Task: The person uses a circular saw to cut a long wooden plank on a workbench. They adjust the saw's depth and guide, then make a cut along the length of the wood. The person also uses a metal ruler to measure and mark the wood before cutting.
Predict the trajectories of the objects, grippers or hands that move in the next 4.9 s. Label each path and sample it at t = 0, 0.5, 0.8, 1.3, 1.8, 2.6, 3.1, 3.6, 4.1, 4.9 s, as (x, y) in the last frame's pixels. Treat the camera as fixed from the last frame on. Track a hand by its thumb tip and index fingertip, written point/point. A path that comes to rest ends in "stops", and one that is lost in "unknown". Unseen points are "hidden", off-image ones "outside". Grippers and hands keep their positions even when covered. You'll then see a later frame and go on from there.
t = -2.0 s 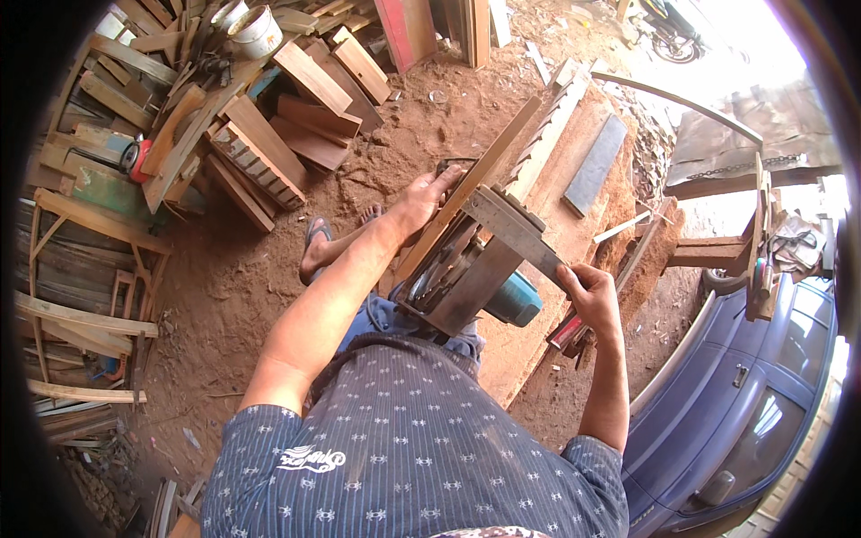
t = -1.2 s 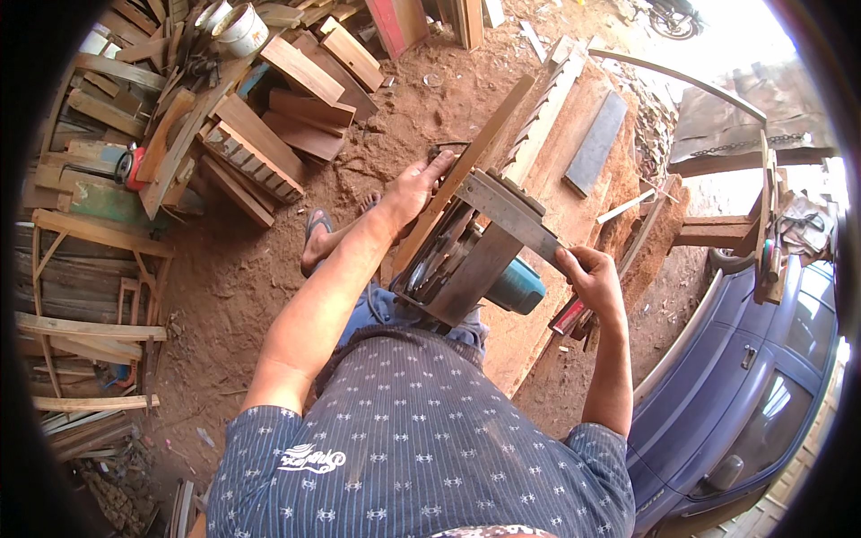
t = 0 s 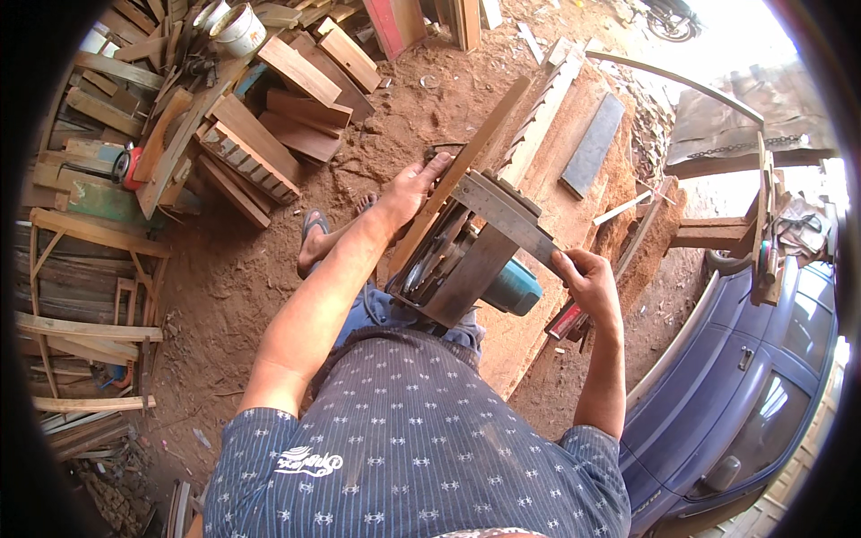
teal circular saw with wooden guide fence: (467, 268) (467, 267) (468, 267) (468, 268) (468, 268) (473, 259) (473, 257) (464, 256) (468, 254) (460, 249)
metal try square with red handle: (523, 231) (522, 230) (521, 229) (522, 230) (522, 229) (651, 221) (575, 224) (541, 208) stops
left hand: (445, 152)/(462, 167) (439, 154)/(458, 170) (441, 152)/(459, 170) (440, 155)/(457, 171) (439, 153)/(457, 169) (436, 153)/(446, 174) (430, 155)/(442, 175) (421, 156)/(440, 174) (428, 157)/(446, 175) (408, 155)/(429, 167)
right hand: (558, 255)/(560, 262) (557, 253)/(559, 258) (556, 253)/(558, 256) (555, 251)/(558, 256) (554, 253)/(557, 256) (625, 243)/(615, 241) (573, 244)/(570, 247) (518, 211)/(499, 201) (519, 208)/(495, 195) (493, 206)/(477, 204)

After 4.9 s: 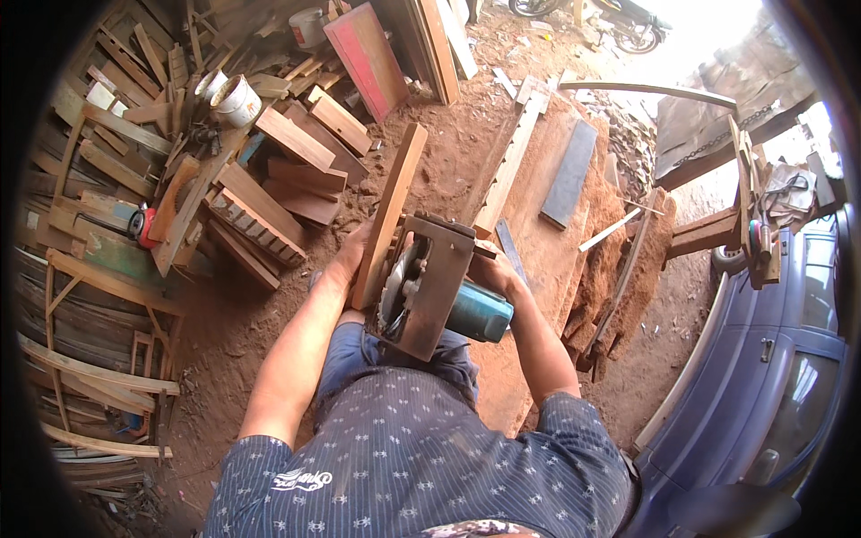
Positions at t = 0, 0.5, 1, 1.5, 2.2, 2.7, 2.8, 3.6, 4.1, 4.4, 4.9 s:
right hand: (466, 248)/(452, 248) (480, 243)/(453, 236) (473, 235)/(447, 234) (473, 232)/(447, 234) (472, 231)/(451, 236) (472, 248)/(454, 233) (470, 240)/(452, 236) (472, 229)/(458, 244) (462, 250)/(447, 235) stops

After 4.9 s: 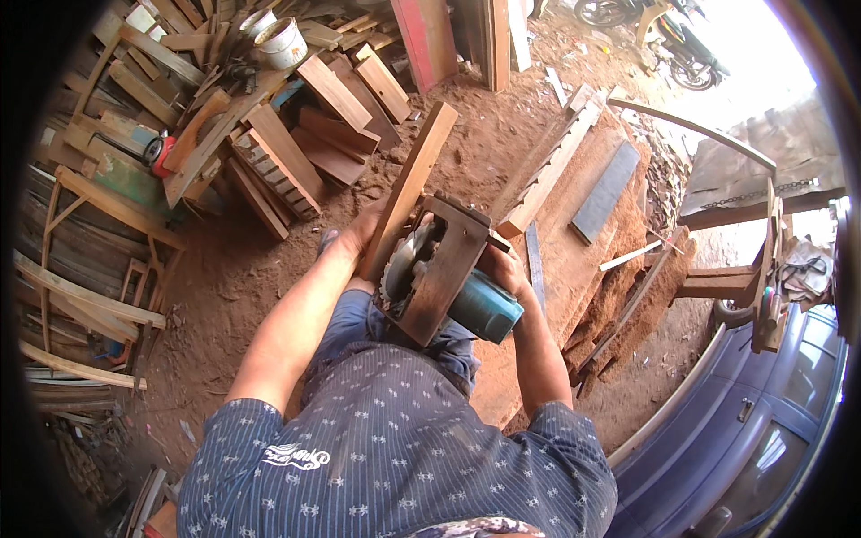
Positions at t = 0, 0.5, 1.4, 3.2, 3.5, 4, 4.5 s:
teal circular saw with wooden guide fence: (444, 274) (442, 276) (434, 265) (580, 167) (569, 144) (538, 122) (509, 111)
left hand: (401, 189)/(422, 196) (399, 195)/(421, 199) (459, 293)/(470, 310) (561, 116)/(559, 188) (526, 97)/(543, 164) (532, 108)/(535, 100) (519, 106)/(517, 100)
right hand: (488, 244)/(473, 227) (495, 247)/(472, 234) (480, 221)/(464, 238) (573, 254)/(572, 236) (564, 187)/(567, 185) (531, 112)/(535, 125) (506, 71)/(508, 94)

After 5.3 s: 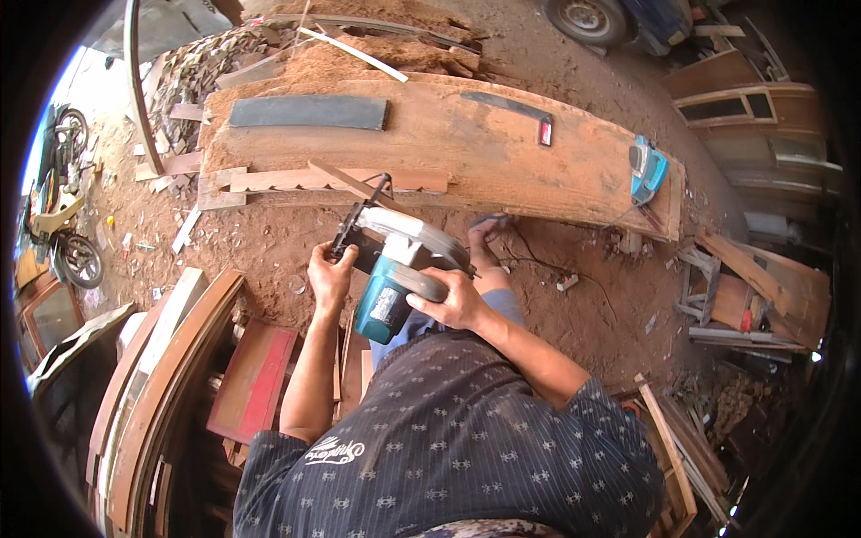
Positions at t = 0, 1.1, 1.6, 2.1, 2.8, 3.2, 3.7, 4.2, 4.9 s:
teal circular saw with wooden guide fence: (397, 262) (520, 226) (500, 237) (503, 215) (506, 236) (538, 222) (518, 216) (493, 216) (479, 218)
left hand: (353, 246)/(334, 244) outside outside/(364, 501) (445, 204)/(420, 190) (471, 207)/(458, 199) (485, 201)/(471, 193) (479, 208)/(463, 200) (458, 217)/(441, 213) (440, 215)/(431, 214)
right hand: (413, 299)/(416, 282) (536, 252)/(532, 239) (526, 250)/(520, 240) (533, 237)/(530, 226) (527, 275)/(532, 263) (563, 268)/(562, 245) (544, 250)/(546, 236) (518, 239)/(518, 227) (504, 240)/(504, 226)

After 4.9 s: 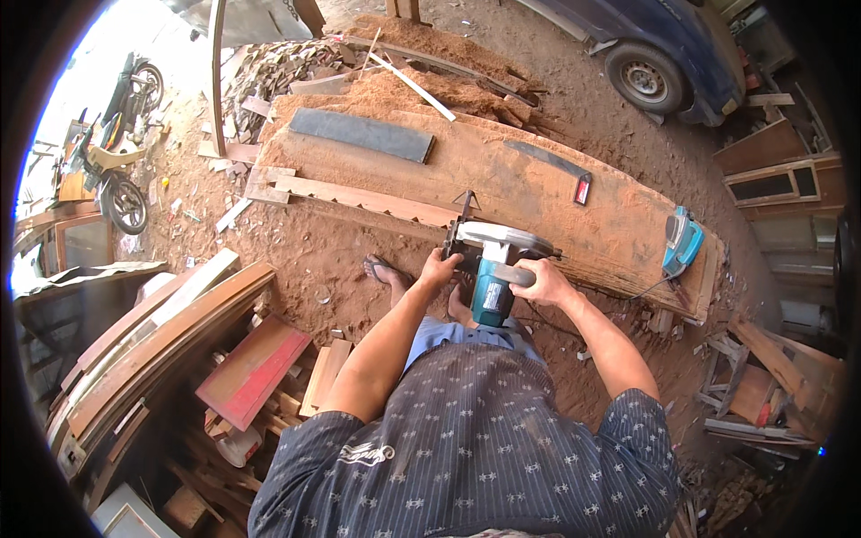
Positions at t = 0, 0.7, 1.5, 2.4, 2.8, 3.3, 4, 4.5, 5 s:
teal circular saw with wooden guide fence: (496, 264) (528, 276) (496, 264) (476, 263) (465, 258) (454, 255) (480, 264) (611, 258) (658, 226)
left hand: (461, 255)/(454, 253) (493, 260)/(484, 254) (464, 254)/(456, 251) (447, 253)/(441, 251) (439, 252)/(433, 250) (427, 248)/(420, 244) (451, 253)/(446, 252) (485, 255)/(486, 260) (347, 333)/(351, 339)
right hand: (513, 288)/(517, 275) (545, 305)/(544, 283) (511, 288)/(519, 275) (493, 283)/(499, 272) (484, 281)/(489, 270) (470, 280)/(478, 266) (494, 285)/(501, 270) (654, 233)/(640, 219) (616, 237)/(613, 225)

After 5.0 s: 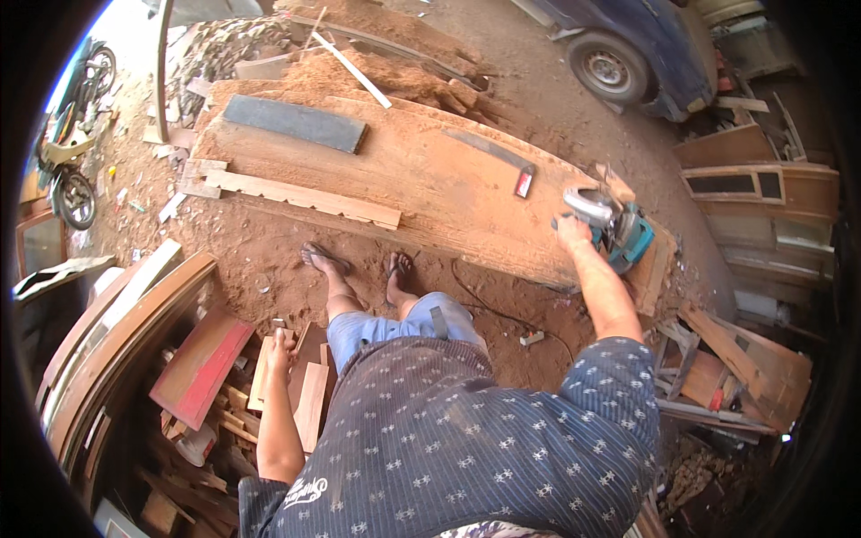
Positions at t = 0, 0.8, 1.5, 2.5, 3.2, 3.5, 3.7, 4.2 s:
teal circular saw with wooden guide fence: (601, 222) (564, 226) stops
metal try square with red handle: (498, 151) (493, 151) (424, 263) (387, 280) (387, 279) (396, 285) (485, 312) (606, 265)
left hand: (282, 331)/(287, 336) (268, 307)/(265, 307) (372, 232)/(386, 208) (374, 231)/(393, 209) (374, 231)/(393, 210) (368, 226)/(384, 208) (332, 203)/(341, 188) (258, 176)/(258, 181)
right hand: (556, 229)/(554, 217) (510, 173)/(522, 171) (422, 306)/(413, 312) (375, 314)/(374, 316) (373, 315)/(373, 318) (386, 326)/(381, 327) (449, 358)/(441, 347) (597, 289)/(595, 288)

